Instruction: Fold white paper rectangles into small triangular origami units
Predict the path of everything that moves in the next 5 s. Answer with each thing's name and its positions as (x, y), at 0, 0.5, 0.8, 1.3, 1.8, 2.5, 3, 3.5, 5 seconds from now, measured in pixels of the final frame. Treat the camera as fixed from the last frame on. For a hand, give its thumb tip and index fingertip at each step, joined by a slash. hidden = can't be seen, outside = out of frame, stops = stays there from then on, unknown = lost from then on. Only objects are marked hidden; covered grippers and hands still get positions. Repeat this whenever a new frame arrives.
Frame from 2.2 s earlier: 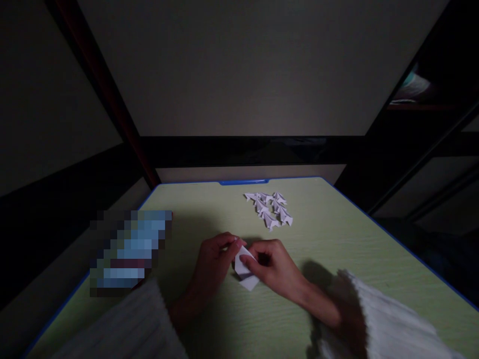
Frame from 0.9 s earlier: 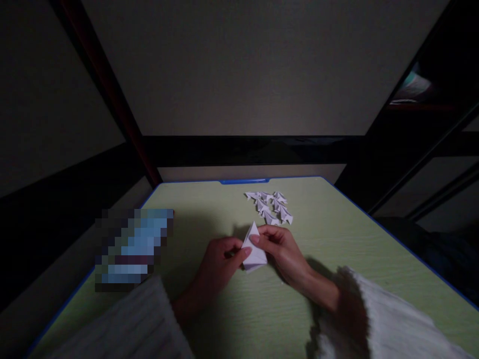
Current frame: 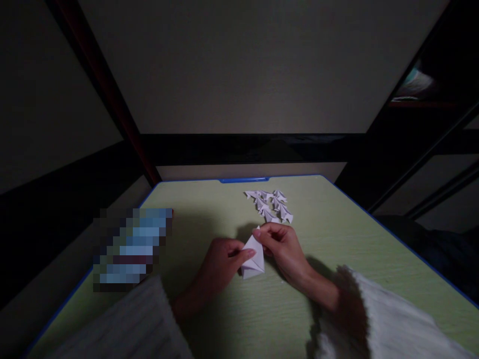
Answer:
white paper sheet: (253, 257) (253, 258) (252, 257) (249, 253) (246, 247) (242, 241) (251, 267) (274, 256) (238, 238)
left hand: (254, 251)/(249, 265) (253, 250)/(247, 267) (253, 252)/(245, 269) (250, 248)/(241, 265) (246, 242)/(240, 258) (240, 236)/(237, 250) (247, 249)/(244, 257) (242, 250)/(244, 259) (225, 224)/(226, 235)
right hand: (253, 231)/(257, 242) (253, 232)/(256, 241) (251, 233)/(259, 249) (249, 236)/(259, 253) (246, 239)/(255, 251) (248, 238)/(255, 253) (249, 249)/(258, 261) (276, 239)/(278, 243) (247, 239)/(248, 238)

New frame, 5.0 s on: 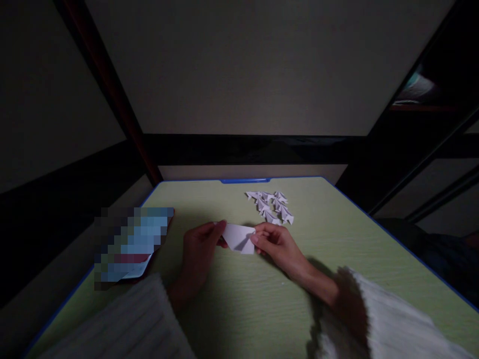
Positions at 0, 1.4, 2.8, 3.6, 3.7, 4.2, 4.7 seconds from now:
white paper sheet: (239, 238) (255, 250) (254, 251) (251, 248) (251, 249) (249, 245) (256, 262)
left hand: (227, 224)/(228, 235) (247, 246)/(244, 248) (248, 245)/(249, 254) (246, 243)/(238, 258) (246, 245)/(239, 258) (242, 243)/(236, 259) (251, 256)/(240, 269)
right hand: (249, 239)/(249, 238) (253, 240)/(252, 240) (254, 238)/(258, 245) (253, 235)/(259, 243) (253, 236)/(259, 245) (254, 235)/(260, 245) (249, 245)/(257, 255)

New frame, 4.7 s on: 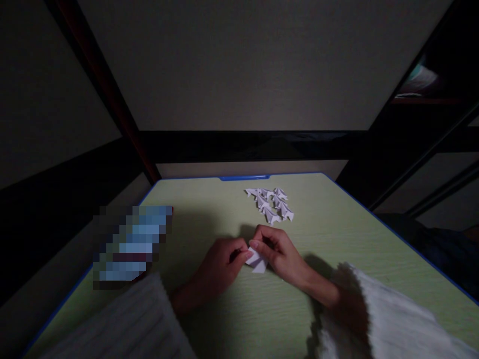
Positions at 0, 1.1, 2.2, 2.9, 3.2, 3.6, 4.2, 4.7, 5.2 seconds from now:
white paper sheet: (256, 259) (251, 242) (240, 236) (241, 238) (243, 243) (241, 243) (244, 250) (247, 255) (248, 257)
left hand: (251, 253)/(240, 267) (252, 250)/(251, 251) (235, 229)/(233, 241) (238, 231)/(233, 244) (240, 234)/(235, 248) (240, 234)/(238, 244) (244, 241)/(240, 251) (245, 245)/(242, 256) (246, 246)/(243, 258)
right hand: (248, 242)/(257, 253) (254, 229)/(266, 244) (247, 247)/(253, 248) (250, 245)/(253, 251) (252, 242)/(251, 225) (247, 247)/(244, 243) (248, 243)/(250, 248) (246, 244)/(256, 246) (246, 245)/(257, 245)

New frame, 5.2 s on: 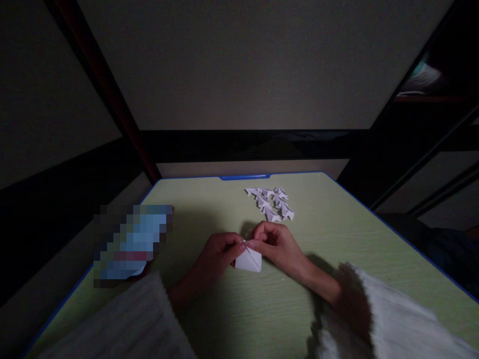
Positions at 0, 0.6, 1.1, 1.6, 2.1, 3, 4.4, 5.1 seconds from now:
white paper sheet: (249, 256) (241, 249) (244, 247) (247, 239) (249, 239) (251, 235) (251, 233) (255, 231)
left hand: (246, 245)/(243, 258) (240, 236)/(238, 247) (239, 233)/(240, 243) (245, 238)/(249, 243) (247, 240)/(249, 238) (245, 241)/(243, 226) (247, 243)/(249, 245) (246, 248)/(245, 235)
right hand: (246, 244)/(258, 244) (245, 254)/(251, 245) (247, 248)/(252, 240) (251, 237)/(254, 234) (254, 229)/(258, 231) (257, 225)/(265, 232) (248, 250)/(257, 223) (252, 237)/(254, 232)

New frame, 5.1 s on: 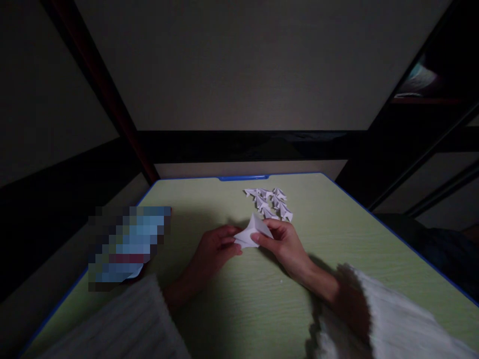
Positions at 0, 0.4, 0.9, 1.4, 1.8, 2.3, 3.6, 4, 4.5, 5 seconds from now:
white paper sheet: (253, 232) (254, 230) (257, 227) (252, 232) (255, 236) (255, 248) (233, 242) (233, 243) (242, 260) (243, 251)
left hand: (244, 249)/(243, 236) (242, 245)/(234, 229) (248, 250)/(242, 238) (236, 235)/(234, 231) (249, 253)/(242, 241) (254, 266)/(255, 255) (230, 225)/(229, 239) (231, 225)/(229, 239) (246, 242)/(245, 249) (244, 241)/(241, 230)
right hand: (250, 238)/(253, 233) (256, 224)/(255, 226) (251, 232)/(253, 229) (258, 223)/(260, 229) (266, 217)/(264, 225) (263, 221)/(259, 229) (236, 268)/(247, 277) (237, 270)/(249, 277) (247, 241)/(251, 247) (250, 235)/(257, 246)

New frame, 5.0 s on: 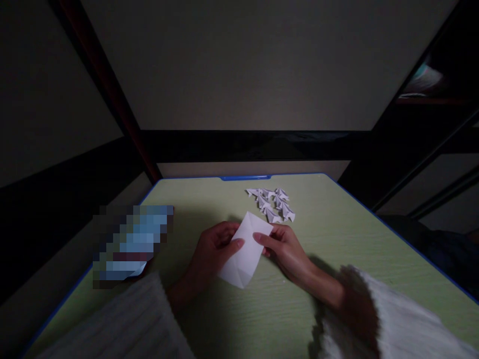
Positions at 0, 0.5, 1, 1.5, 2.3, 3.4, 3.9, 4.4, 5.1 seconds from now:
white paper sheet: (245, 250) (247, 249) (246, 252) (245, 259) (243, 264) (249, 266) (252, 263) (248, 259) (243, 255)
left hand: (247, 241)/(244, 230) (245, 241)/(247, 228) (244, 243)/(247, 231) (245, 241)/(245, 241) (246, 245)/(244, 250) (247, 242)/(247, 256) (246, 239)/(241, 244) (243, 236)/(237, 241) (238, 234)/(230, 228)
right hand: (253, 235)/(260, 246) (254, 232)/(262, 243) (256, 231)/(258, 239) (253, 234)/(257, 242) (246, 245)/(251, 245) (247, 248)/(253, 244) (248, 245)/(253, 239) (247, 249)/(251, 231) (246, 254)/(249, 231)

